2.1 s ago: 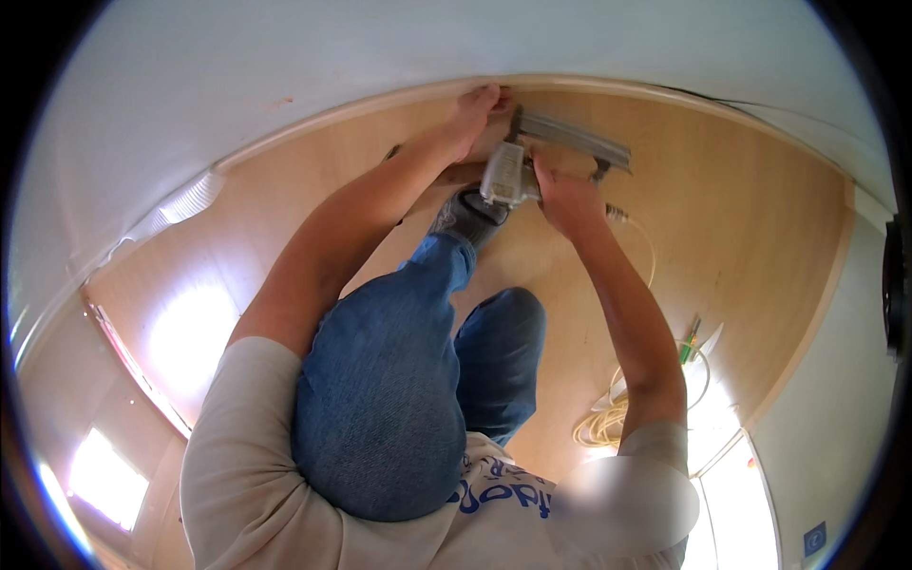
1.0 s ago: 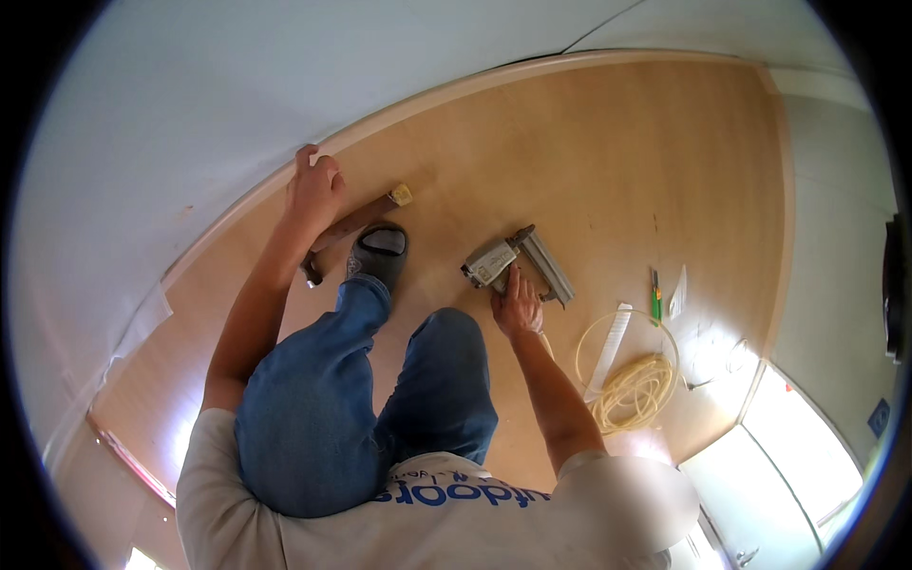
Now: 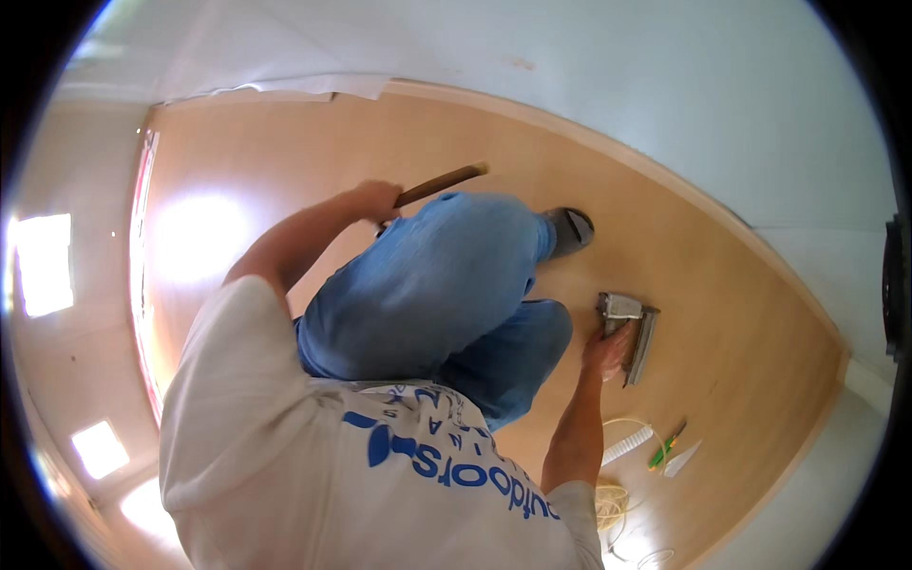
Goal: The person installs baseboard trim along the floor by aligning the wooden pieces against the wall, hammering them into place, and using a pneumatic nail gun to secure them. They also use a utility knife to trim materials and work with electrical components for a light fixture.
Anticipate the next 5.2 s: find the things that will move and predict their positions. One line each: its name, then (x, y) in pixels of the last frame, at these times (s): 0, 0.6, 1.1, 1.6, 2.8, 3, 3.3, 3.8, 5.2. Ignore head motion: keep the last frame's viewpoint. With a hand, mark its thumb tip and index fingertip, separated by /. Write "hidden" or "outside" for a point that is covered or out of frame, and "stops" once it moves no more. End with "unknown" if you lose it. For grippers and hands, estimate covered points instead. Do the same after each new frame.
gray pneumatic nail gun: (627, 323) (618, 347) (533, 357) (526, 425) (508, 486) (508, 486) (508, 486) (508, 486) hidden
wooden-handled hammer: (428, 188) (292, 315) hidden hidden hidden hidden hidden (240, 510) hidden
green utility knife: (664, 449) (664, 449) (664, 449) (664, 449) (664, 449) (664, 449) (658, 422) outside hidden
orange knife end cap: hidden hidden (649, 487) (649, 487) (649, 487) (649, 487) (634, 468) outside hidden
left hand: (399, 215)/(396, 204) (284, 344)/(279, 342) (288, 276)/(287, 270) (282, 229)/(286, 221) (673, 395)/(684, 390) (681, 445)/(695, 450) (651, 440)/(664, 444) outside unknown
right hand: (606, 330)/(635, 323) (584, 347)/(604, 339) (495, 330)/(528, 326) (491, 381)/(527, 378) (340, 547)/(349, 550) (309, 535)/(320, 543) (276, 521)/(287, 527) (243, 509)/(250, 493) unknown

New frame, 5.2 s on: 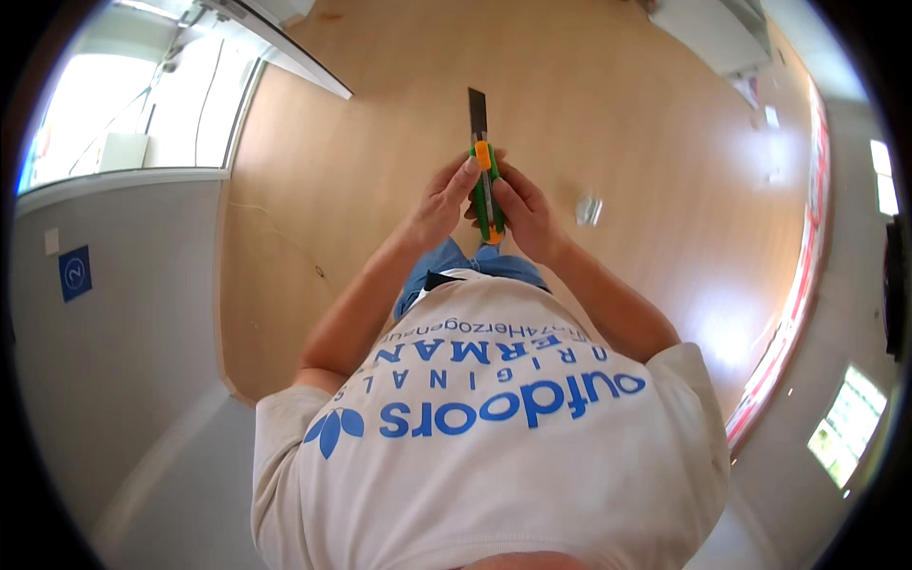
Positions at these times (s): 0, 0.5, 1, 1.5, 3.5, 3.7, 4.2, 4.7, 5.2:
green utility knife: (486, 190) outside outside hidden hidden hidden hidden hidden hidden
orange knife end cap: (494, 235) outside hidden hidden hidden hidden hidden hidden hidden
short used knife blade: (477, 111) outside outside hidden hidden hidden hidden hidden hidden
orange blade slider: (483, 154) outside outside hidden hidden hidden hidden hidden hidden
left hand: (472, 156)/(501, 156) outside outside unknown
right hand: (503, 177)/(479, 171) outside outside outside unknown

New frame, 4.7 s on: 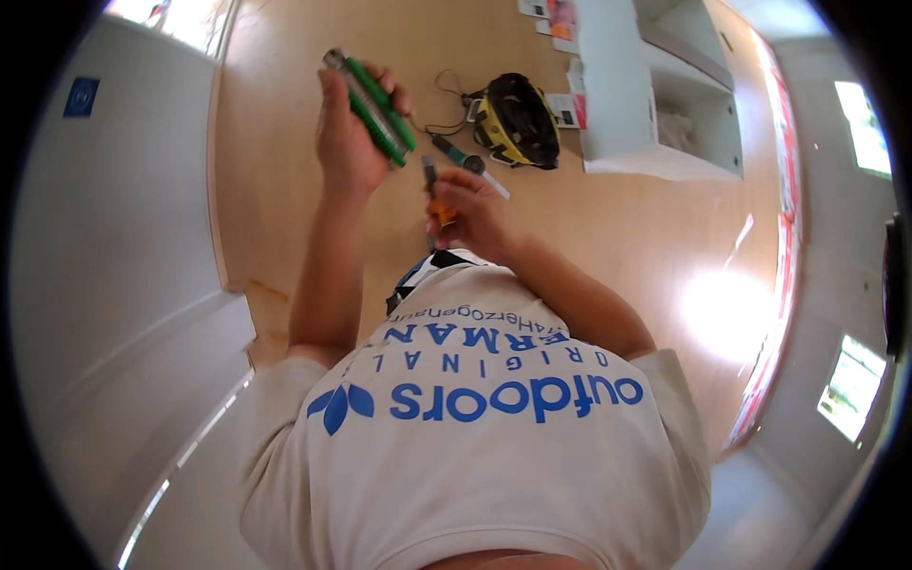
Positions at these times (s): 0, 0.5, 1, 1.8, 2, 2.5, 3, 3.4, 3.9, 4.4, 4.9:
green utility knife: (370, 110) (449, 175) (450, 158) (390, 192) (457, 213) (470, 201) (445, 179) (484, 155) (546, 75) (539, 59) (530, 67)
orange knife end cap: hidden hidden hidden (596, 201) hidden hidden hidden hidden (605, 77) (604, 82) (602, 87)
short used knife blade: (429, 175) (464, 158) (491, 146) hidden hidden hidden hidden hidden hidden hidden hidden
black and white spare blade case: hidden hidden hidden hidden hidden hidden (528, 121) (519, 133) (572, 67) (571, 56) (562, 60)
left hand: (323, 81)/(372, 78) (472, 188)/(463, 179) (483, 145)/(476, 145) (401, 170)/(401, 181) (463, 209)/(458, 212) (469, 202)/(470, 196) (449, 181)/(449, 175) (494, 154)/(491, 152) (561, 78)/(558, 59) (565, 67)/(566, 54) (563, 54)/(564, 74)
right hand: (437, 187)/(425, 190) (471, 195)/(467, 205) (524, 183)/(523, 171) (599, 188)/(595, 193) (599, 176)/(593, 176) (537, 142)/(537, 144) (528, 125)/(531, 128) (520, 139)/(518, 144) (581, 70)/(576, 61) (588, 57)/(582, 54) (576, 76)/(575, 78)

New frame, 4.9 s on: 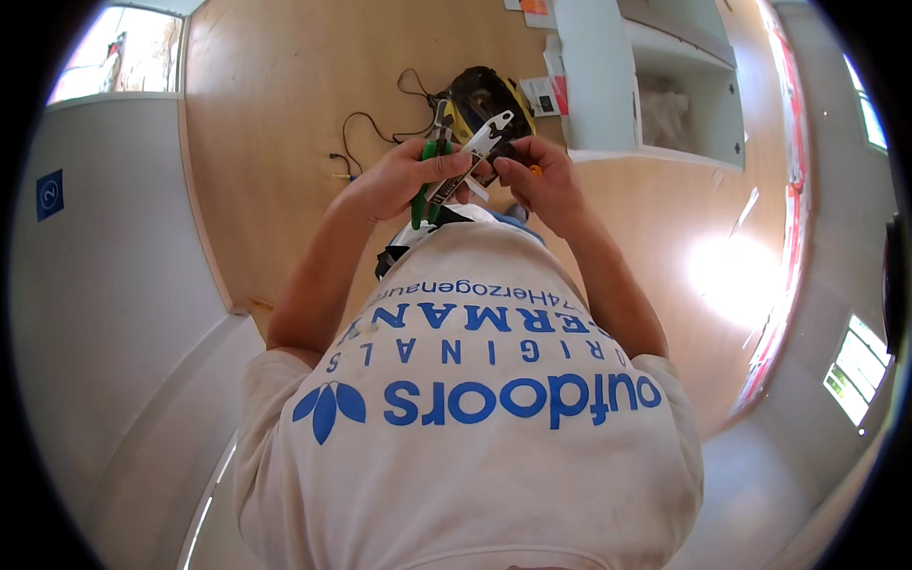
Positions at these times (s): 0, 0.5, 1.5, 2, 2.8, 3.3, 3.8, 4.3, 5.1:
green utility knife: (429, 178) (436, 195) (428, 208) (442, 198) (480, 211) (479, 212) (517, 104) (501, 153) (452, 161)
orange knife end cap: (536, 170) (564, 172) (586, 164) (574, 165) hidden hidden (658, 156) (584, 186) (566, 183)
orange blade slider: hidden hidden hidden hidden hidden hidden hidden (563, 173) (552, 152)
black and white spare blade case: (472, 155) (482, 183) (471, 197) (481, 167) (530, 189) (535, 185) (545, 93) hidden hidden
long black replacement blade: hidden hidden (524, 164) (542, 101) (570, 84) (573, 85) (668, 105) (531, 114) (483, 125)
left hand: (468, 156)/(480, 167) (484, 191)/(485, 195) (471, 200)/(483, 202) (472, 173)/(500, 175) (517, 181)/(543, 206) (521, 176)/(539, 199) (541, 120)/(527, 124) (539, 118)/(534, 118) (478, 121)/(477, 115)
right hand: (498, 163)/(501, 159) (521, 169)/(523, 159) (553, 146)/(546, 150) (595, 127)/(575, 124) (636, 103)/(614, 101) (635, 108)/(616, 106) (679, 142)/(666, 142) (590, 156)/(571, 139) (569, 146)/(557, 134)

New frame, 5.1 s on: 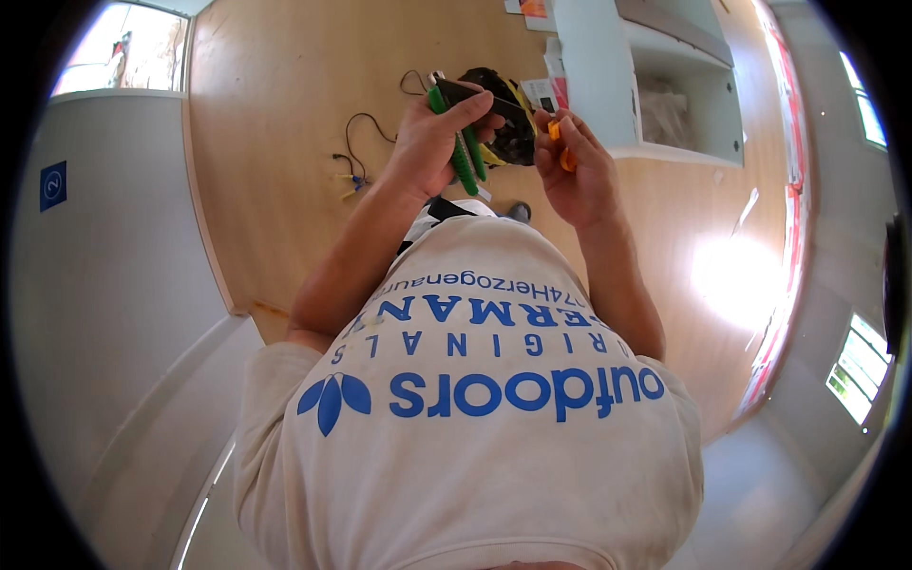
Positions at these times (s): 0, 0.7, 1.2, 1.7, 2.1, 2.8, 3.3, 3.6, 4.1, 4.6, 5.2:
green utility knife: (457, 137) (465, 139) (455, 134) (452, 127) (455, 133) (453, 138) (458, 146) (445, 138) (444, 133) (400, 91) (381, 86)
orange knife end cap: (569, 160) (561, 170) (557, 167) (552, 166) (548, 166) hidden hidden hidden hidden hidden hidden
orange blade slider: (554, 130) (548, 133) (545, 128) (537, 130) (537, 131) (555, 137) (534, 163) (541, 132) (529, 139) (536, 139) (510, 153)
long black replacement blade: (487, 103) (496, 105) (488, 98) (484, 97) (494, 114) (493, 117) (493, 125) (486, 112) (489, 113) (499, 105) (473, 127)
left hand: (483, 97)/(482, 94) (496, 100)/(494, 98) (482, 92)/(481, 90) (482, 90)/(477, 86) (492, 115)/(487, 99) (480, 107)/(473, 100) (477, 106)/(476, 97) (472, 103)/(464, 88) (480, 110)/(472, 93) (343, 48)/(389, 46) (307, 53)/(346, 45)
right hand: (570, 124)/(558, 113) (568, 125)/(544, 129) (560, 125)/(542, 117) (555, 120)/(545, 130) (549, 120)/(528, 126) (535, 134)/(542, 128) (523, 150)/(543, 143) (538, 138)/(543, 129) (528, 144)/(530, 126) (539, 141)/(539, 134) (514, 155)/(515, 150)

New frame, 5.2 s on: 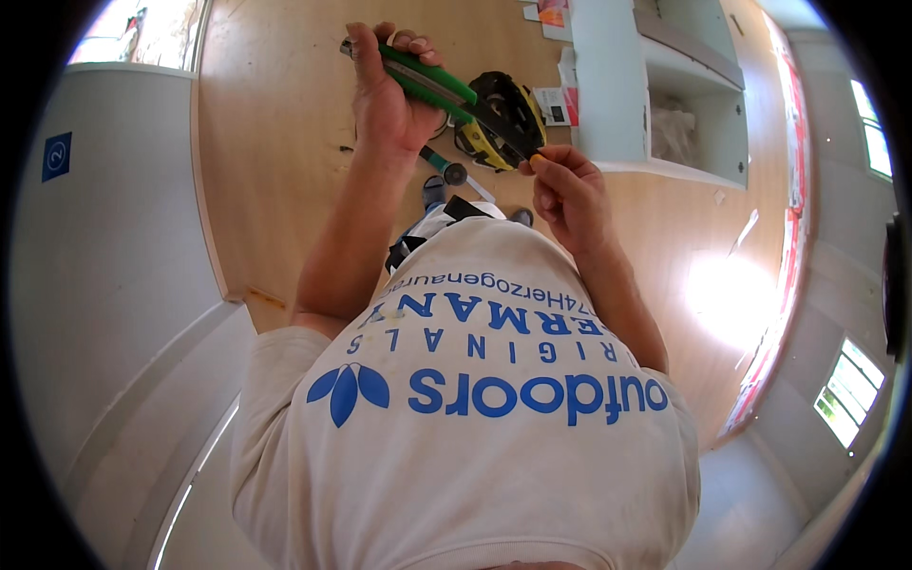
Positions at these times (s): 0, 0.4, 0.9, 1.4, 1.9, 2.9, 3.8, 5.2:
green utility knife: (418, 78) (410, 76) (466, 96) (467, 90) (467, 73) (473, 55) (493, 60) (455, 54)
orange blade slider: (536, 158) (529, 164) (516, 148) (518, 146) (518, 138) (533, 134) (541, 128) (462, 53)
long black replacement blade: (502, 130) (490, 131) hidden hidden hidden (518, 119) hidden hidden
left hand: (346, 36)/(386, 33) (349, 30)/(385, 26) (416, 35)/(450, 42) (429, 24)/(457, 40) (416, 11)/(453, 25) outside outside/(486, 10) (454, 34)/(484, 43)
right hand: (540, 161)/(541, 156) (530, 167)/(532, 162) (523, 154)/(524, 148) (519, 154)/(527, 149) (518, 145)/(518, 138) (535, 142)/(531, 124) (538, 136)/(537, 125) (541, 127)/(535, 100)

